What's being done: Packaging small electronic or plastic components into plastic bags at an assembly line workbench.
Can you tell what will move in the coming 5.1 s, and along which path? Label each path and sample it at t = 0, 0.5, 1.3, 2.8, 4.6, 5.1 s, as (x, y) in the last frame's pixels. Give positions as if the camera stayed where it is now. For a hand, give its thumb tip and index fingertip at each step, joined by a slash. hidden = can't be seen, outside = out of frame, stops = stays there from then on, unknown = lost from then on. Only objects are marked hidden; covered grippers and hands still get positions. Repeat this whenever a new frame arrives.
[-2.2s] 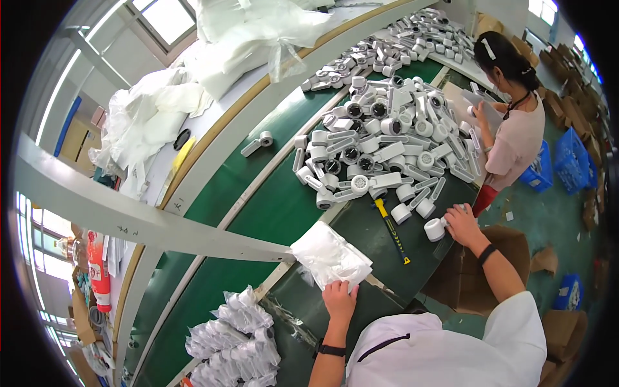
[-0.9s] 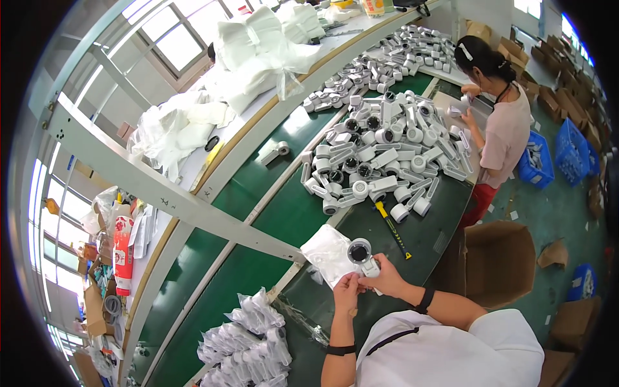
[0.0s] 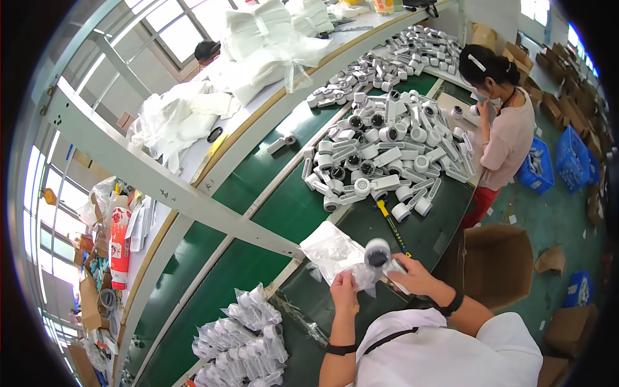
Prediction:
white handheld fan: (386, 262) (387, 281) (370, 264) (226, 300) (231, 278) (231, 278)
white handheld fan: (408, 205) (408, 205) (408, 205) (408, 205) (403, 206) (389, 257)
clear plastic bag: (360, 273) (367, 273) (369, 261) (225, 299) (231, 277) (231, 277)
left hand: (349, 271)/(352, 270) (362, 269)/(364, 266) (375, 281)/(373, 279) (241, 309)/(231, 308) (351, 277)/(349, 275) (355, 275)/(348, 268)
right hand: (389, 277)/(387, 263) (389, 284)/(380, 269) (383, 263)/(377, 266) (380, 281)/(381, 283) (410, 208)/(408, 204) (389, 260)/(392, 255)

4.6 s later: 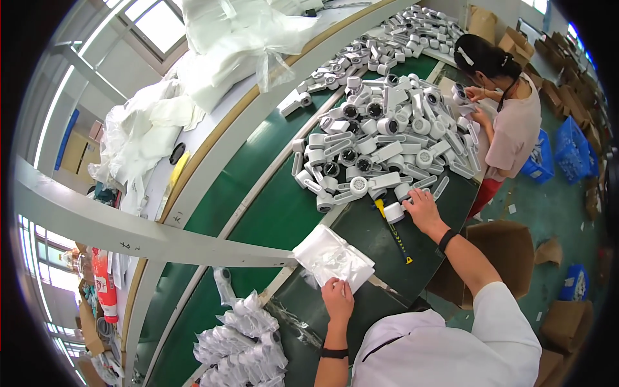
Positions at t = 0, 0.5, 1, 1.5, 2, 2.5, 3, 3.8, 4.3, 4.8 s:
white handheld fan: (403, 207) (388, 266) (386, 279) (382, 278) (361, 273) (373, 260) (372, 314) (361, 280) (349, 279) (332, 292)
clear plastic bag: (336, 265) (335, 262) (337, 264) (334, 265) (337, 275) (344, 276) (356, 286) (355, 274) (348, 275) (334, 286)
left hand: (348, 284)/(346, 281) (352, 280)/(344, 274) (351, 278)/(349, 278) (343, 278)/(333, 273) (347, 285)/(339, 281) (342, 287)/(341, 285) (346, 279)/(347, 279) (365, 289)/(361, 288) (340, 285)/(344, 279) (329, 291)/(339, 279)
right hand: (410, 208)/(409, 203) (388, 268)/(391, 261) (384, 286)/(391, 275) (378, 291)/(386, 272) (354, 291)/(358, 273) (367, 277)/(371, 264) (381, 322)/(377, 287) (363, 286)/(363, 267) (359, 279)/(350, 276) (360, 289)/(359, 283)

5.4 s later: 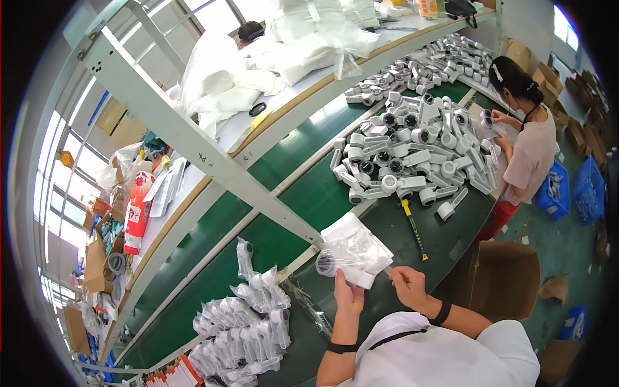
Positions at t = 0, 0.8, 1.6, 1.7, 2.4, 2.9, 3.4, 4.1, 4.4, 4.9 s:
white handheld fan: (340, 268) (346, 268) (229, 275) (231, 274) (232, 265) stops
white handheld fan: hidden hidden hidden hidden (466, 204) (466, 209) (459, 227) (411, 260) (405, 261) (395, 263)
clear plastic bag: (345, 264) (346, 266) (228, 274) (230, 274) (231, 264) stops
left hand: (341, 269)/(349, 261) (347, 271)/(346, 267) (235, 278)/(227, 278) (236, 278)/(228, 277) (361, 274)/(353, 266) (369, 271)/(366, 269) (362, 265)/(360, 262) (361, 265)/(358, 261) (363, 269)/(357, 266) (367, 269)/(364, 264)
right hand: (392, 274)/(391, 273) (372, 283)/(370, 284) (402, 270)/(402, 271) (402, 269)/(402, 271) (473, 222)/(473, 213) (470, 207)/(466, 202) (464, 236)/(466, 227) (410, 270)/(415, 262) (405, 274)/(411, 264) (395, 275)/(401, 265)

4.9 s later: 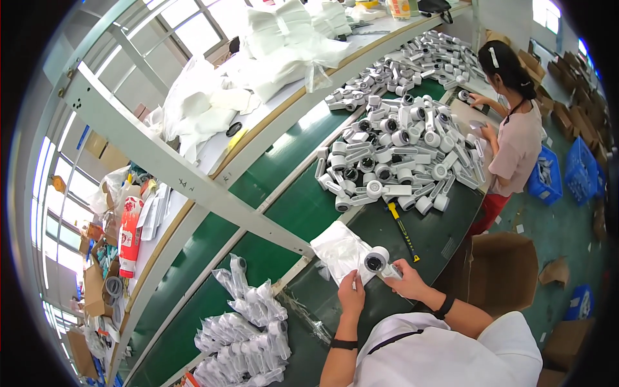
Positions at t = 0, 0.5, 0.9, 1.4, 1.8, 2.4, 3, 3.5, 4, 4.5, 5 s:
white handheld fan: (385, 268) (372, 262) (386, 255) (384, 265) (389, 294) (382, 274) (374, 269) (335, 283) (220, 307) (221, 301) (218, 297)
clear plastic bag: (346, 260) (350, 265) (356, 267) (363, 275) (375, 280) (378, 269) (373, 267) (333, 280) (219, 306) (220, 299) (217, 296)
left hand: (357, 276)/(354, 272) (363, 278)/(356, 268) (354, 278)/(349, 269) (351, 274)/(352, 273) (368, 268)/(368, 267) (382, 277)/(380, 274) (363, 278)/(362, 275) (332, 282)/(340, 277) (233, 308)/(224, 311) (226, 301)/(218, 304) (335, 289)/(327, 282)
right hand: (386, 280)/(391, 269) (368, 280)/(377, 262) (377, 273)/(386, 260) (383, 281)/(392, 264) (398, 302)/(395, 269) (385, 281)/(385, 263) (380, 268)/(372, 269) (376, 279)/(375, 281) (388, 280)/(388, 284) (393, 277)/(393, 279) (450, 206)/(447, 196)

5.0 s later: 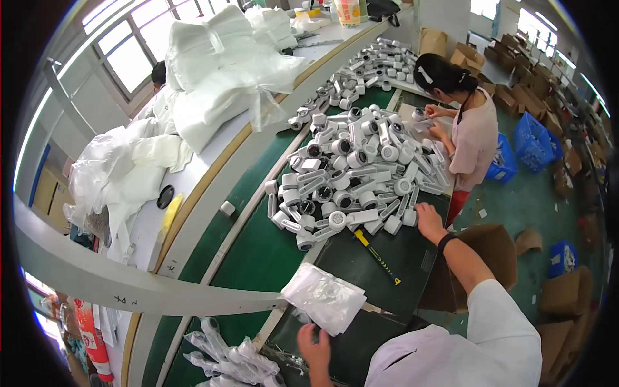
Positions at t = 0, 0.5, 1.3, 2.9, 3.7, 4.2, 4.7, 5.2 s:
white handheld fan: (412, 210) (416, 212) (405, 283) (401, 320) (359, 291) (369, 304) (363, 335) (346, 356)
clear plastic bag: (328, 300) (330, 300) (328, 296) (366, 286) (345, 266) (367, 282) (362, 318) (338, 343)
left hand: (322, 331)/(313, 326) (350, 314)/(347, 313) (334, 310)/(333, 309) (362, 300)/(364, 296) (371, 301)/(368, 298) (393, 311)/(388, 309) (367, 326)/(371, 317) (340, 347)/(338, 340)
right hand: (421, 217)/(417, 208) (420, 208)/(416, 205) (400, 300)/(399, 286) (404, 324)/(393, 296) (371, 282)/(364, 276) (387, 277)/(379, 279) (373, 312)/(375, 317) (377, 332)/(374, 331)

